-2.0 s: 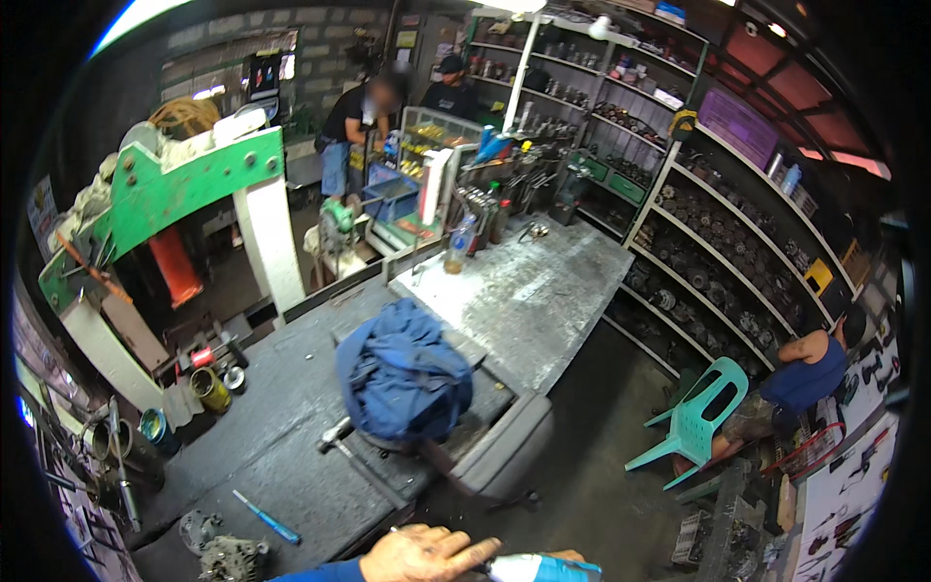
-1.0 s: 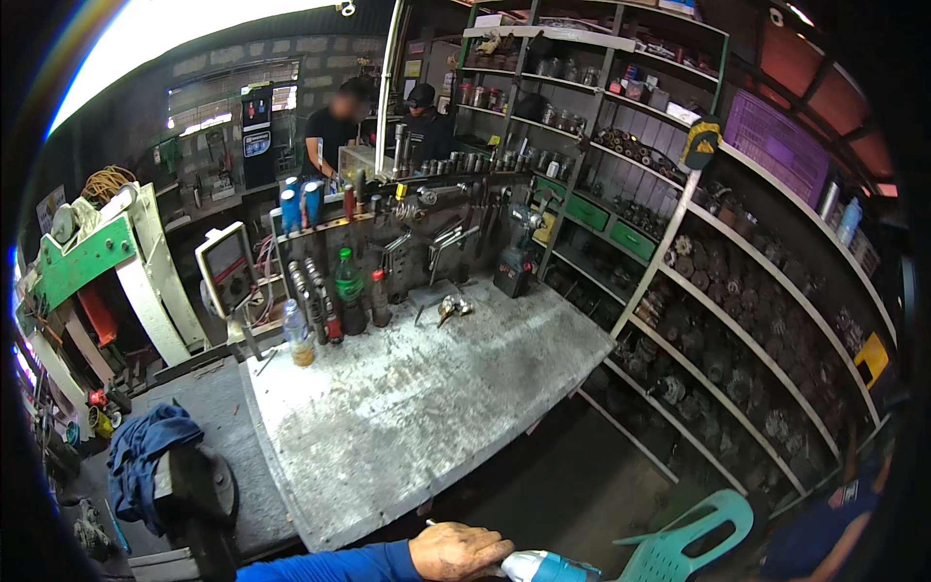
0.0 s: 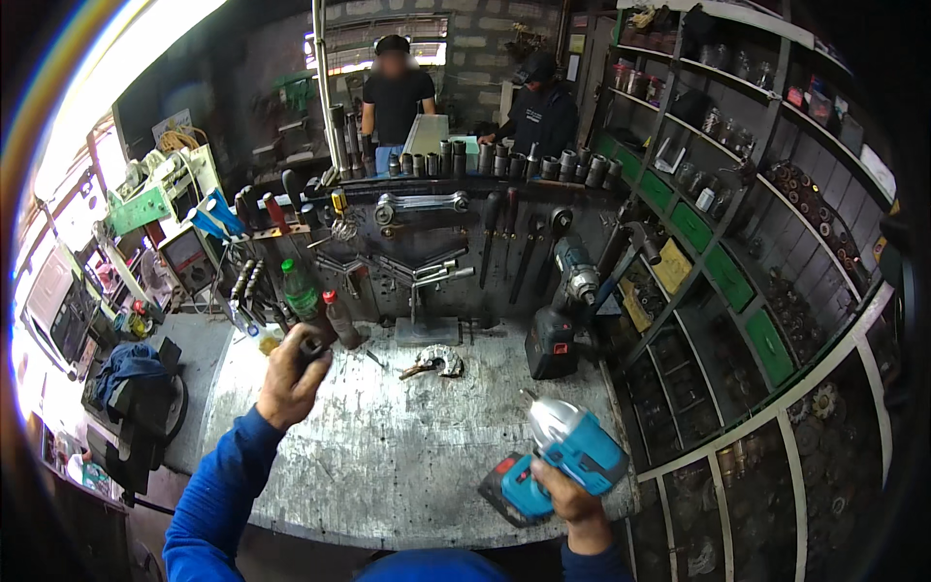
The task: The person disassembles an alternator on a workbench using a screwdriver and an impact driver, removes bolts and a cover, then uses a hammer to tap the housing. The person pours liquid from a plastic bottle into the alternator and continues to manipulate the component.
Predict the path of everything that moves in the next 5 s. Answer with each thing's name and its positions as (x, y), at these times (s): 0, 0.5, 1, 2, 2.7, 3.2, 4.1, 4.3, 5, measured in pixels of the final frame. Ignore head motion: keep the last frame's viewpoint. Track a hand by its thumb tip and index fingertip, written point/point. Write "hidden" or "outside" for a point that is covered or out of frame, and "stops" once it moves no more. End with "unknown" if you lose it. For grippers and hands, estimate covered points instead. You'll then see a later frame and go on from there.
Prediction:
blue cordless impact driver: (570, 454) (514, 444) (507, 436) (512, 438) (540, 432) (558, 429) (275, 478) (202, 519) (105, 538)
black impact socket: (310, 346) (440, 233) (477, 260) (501, 149) hidden hidden hidden hidden hidden
silver socket: hidden hidden hidden hidden (388, 334) (381, 310) (215, 491) (166, 534) hidden
left hand: (326, 349)/(325, 338) (455, 247)/(449, 229) (487, 271)/(478, 250) (519, 168)/(499, 161) (382, 341)/(383, 340) (384, 309)/(387, 305) (190, 485)/(207, 485) (155, 538)/(159, 531) unknown
right hand: (524, 468)/(526, 448) (493, 448)/(493, 432) (481, 455)/(483, 440) (486, 456)/(487, 438) (508, 442)/(513, 423) (528, 432)/(527, 437) (276, 516)/(269, 499) (214, 551)/(202, 533) (113, 557)/(110, 552)

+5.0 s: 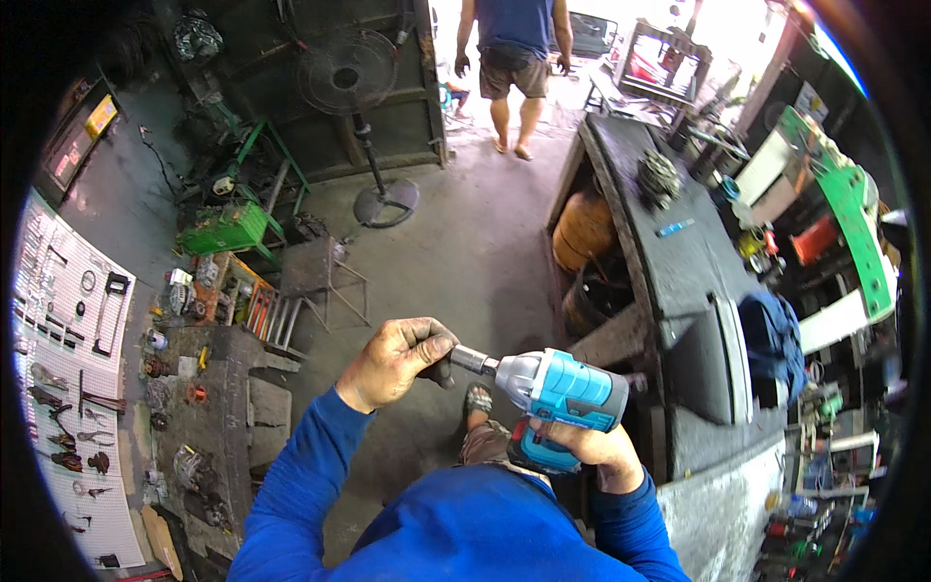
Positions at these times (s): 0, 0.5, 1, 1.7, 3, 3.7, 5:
blue cordless impact driver: (564, 394) (535, 225) (554, 144) (646, 154) (653, 147) (670, 156) (652, 152)
silver socket: (468, 358) (463, 195) (510, 149) (608, 134) (626, 126) (639, 133) (633, 131)
left hand: (449, 339)/(460, 348) (467, 206)/(478, 185) (505, 154)/(519, 157) (606, 136)/(617, 140) (619, 127)/(629, 125) (635, 135)/(648, 137) (625, 137)/(637, 124)
right hand: (534, 426)/(531, 400) (514, 246)/(510, 222) (537, 149)/(539, 141) (628, 155)/(626, 149) (629, 140)/(643, 144) (645, 150)/(657, 151) (628, 144)/(639, 146)

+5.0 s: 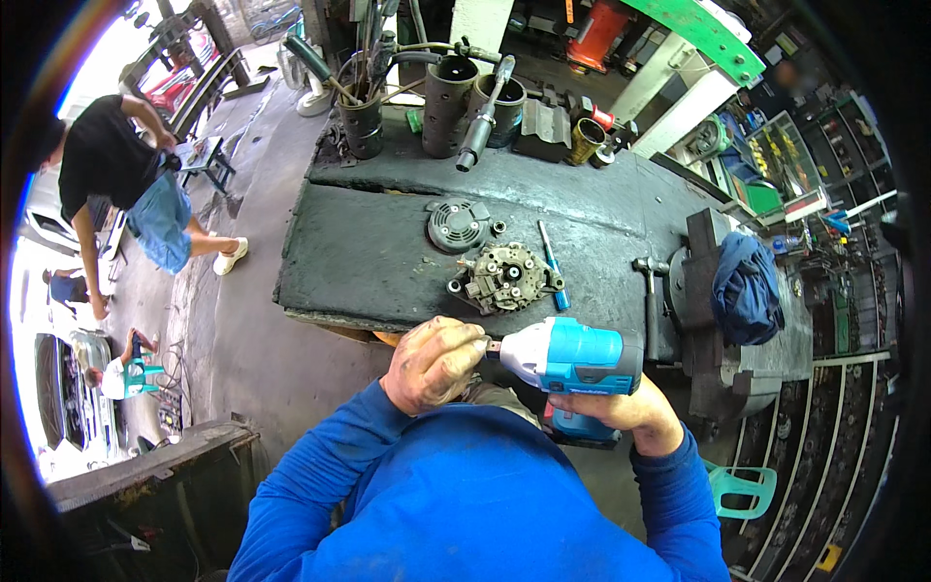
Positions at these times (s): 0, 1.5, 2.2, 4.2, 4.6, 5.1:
blue cordless impact driver: (575, 361) (642, 326) (657, 343) (705, 309) (710, 306) (680, 296)
silver socket: (480, 346) (574, 314) (591, 323) (628, 269) (629, 268) (645, 275)
left hand: (476, 360)/(484, 343) (562, 317)/(586, 290) (600, 339)/(600, 316) (625, 266)/(621, 259) (633, 261)/(616, 266) (646, 272)/(634, 259)
right hand: (552, 406)/(545, 374) (633, 361)/(625, 332) (640, 381)/(635, 322) (642, 284)/(650, 284) (646, 282)/(654, 275) (654, 293)/(661, 240)

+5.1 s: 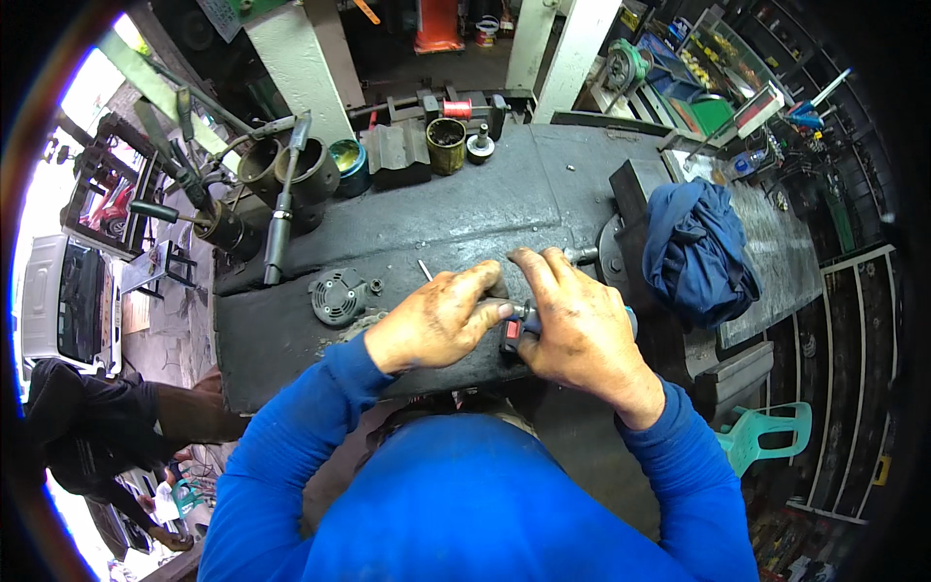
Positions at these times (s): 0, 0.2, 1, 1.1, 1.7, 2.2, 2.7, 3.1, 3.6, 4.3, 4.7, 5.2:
blue cordless impact driver: (567, 326) (562, 322) (558, 313) (552, 313) (487, 325) (446, 308) (442, 315) (457, 334) (450, 344) (447, 341) (458, 355) (455, 347)
silver socket: (512, 313) (515, 309) (462, 304) (449, 306) (408, 314) (390, 314) (393, 318) (405, 324) (406, 326) (410, 328) (421, 331) (413, 329)
gray metal alternator: (382, 360) (382, 360) (382, 360) (382, 360) (382, 360) (362, 349) (394, 354) (394, 357) (401, 366) stops
left hand: (509, 311)/(494, 296) (505, 307)/(500, 293) (438, 327)/(450, 291) (408, 330)/(420, 295) (372, 318)/(400, 299) (356, 357)/(346, 296) (394, 403)/(368, 324) (385, 407)/(372, 323) (390, 417)/(370, 331) stops
right hand: (532, 331)/(518, 263) (529, 323)/(521, 263) (524, 351)/(525, 314) (522, 360)/(527, 322) (468, 364)/(471, 329) (443, 349)/(441, 312) (440, 357)/(439, 330) (454, 366)/(461, 339) (439, 377)/(447, 343) (440, 380)/(433, 345) (447, 395)/(442, 369) (444, 389)/(442, 354)

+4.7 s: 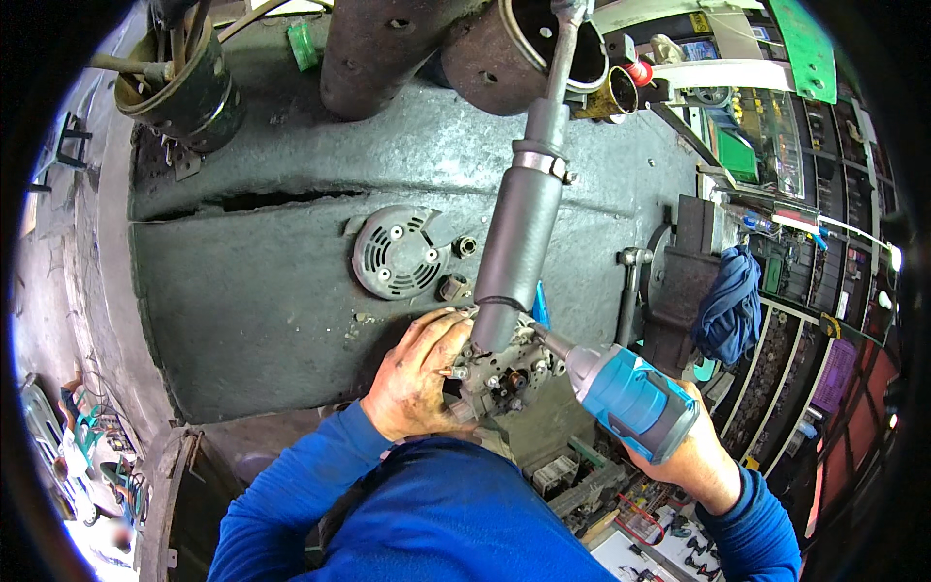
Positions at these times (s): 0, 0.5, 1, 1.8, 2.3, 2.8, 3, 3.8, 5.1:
blue cordless impact driver: (634, 402) (637, 396) (667, 405) (602, 416) (587, 434) (589, 442) (594, 441) (588, 443) (606, 421)
silver socket: (554, 343) (553, 343) (586, 352) (551, 388) (534, 394) (535, 397) (538, 398) (536, 395) (550, 393)
gray metal alternator: (500, 371) (496, 367) (477, 346) (454, 335) (467, 343) (474, 351) (473, 351) (469, 351) (470, 330)
left hand: (469, 419)/(471, 323) (469, 417)/(466, 323) (458, 418)/(443, 306) (448, 388)/(435, 317) (432, 394)/(462, 310) (443, 400)/(471, 316) (442, 400)/(471, 315) (445, 400)/(467, 317) (440, 386)/(449, 306)
right hand: (620, 439)/(613, 412) (621, 435)/(617, 398) (641, 447)/(653, 401) (585, 447)/(586, 417) (599, 460)/(604, 407) (595, 467)/(604, 427) (593, 466)/(605, 413) (584, 469)/(592, 438) (598, 454)/(605, 424)

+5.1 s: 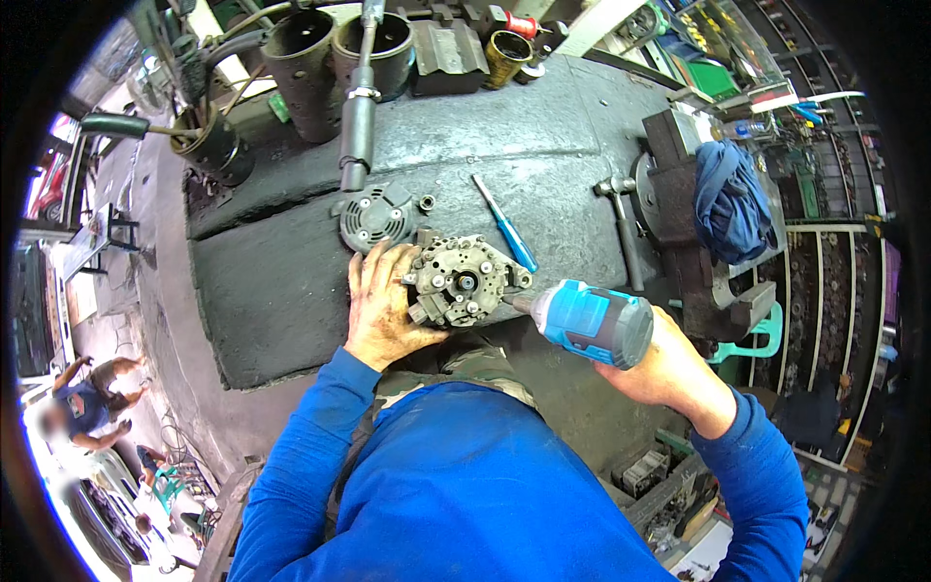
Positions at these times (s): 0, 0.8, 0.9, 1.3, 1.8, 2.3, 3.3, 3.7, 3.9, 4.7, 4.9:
blue cordless impact driver: (592, 323) (610, 325) (617, 315) (589, 296) (595, 298) (596, 325) (597, 328) (600, 301) (642, 310) (590, 328) (589, 321)
silver socket: (519, 301) (539, 286) (540, 275) (518, 273) (518, 277) (522, 295) (522, 290) (520, 276) (546, 275) (519, 296) (519, 294)
left hand: (439, 333)/(418, 249) (450, 334)/(393, 254) (449, 334)/(393, 254) (457, 334)/(391, 255) (460, 335)/(405, 249) (453, 333)/(419, 242) (452, 336)/(411, 242) (451, 333)/(400, 241) (454, 337)/(396, 260) (436, 330)/(409, 259) (439, 331)/(415, 255)
right hand: (594, 362)/(595, 328) (598, 359)/(594, 320) (600, 347)/(596, 311) (590, 333)/(580, 302) (598, 336)/(589, 299) (605, 350)/(605, 298) (610, 348)/(610, 311) (607, 335)/(597, 289) (635, 351)/(624, 305) (583, 362)/(576, 328) (580, 359)/(572, 326)

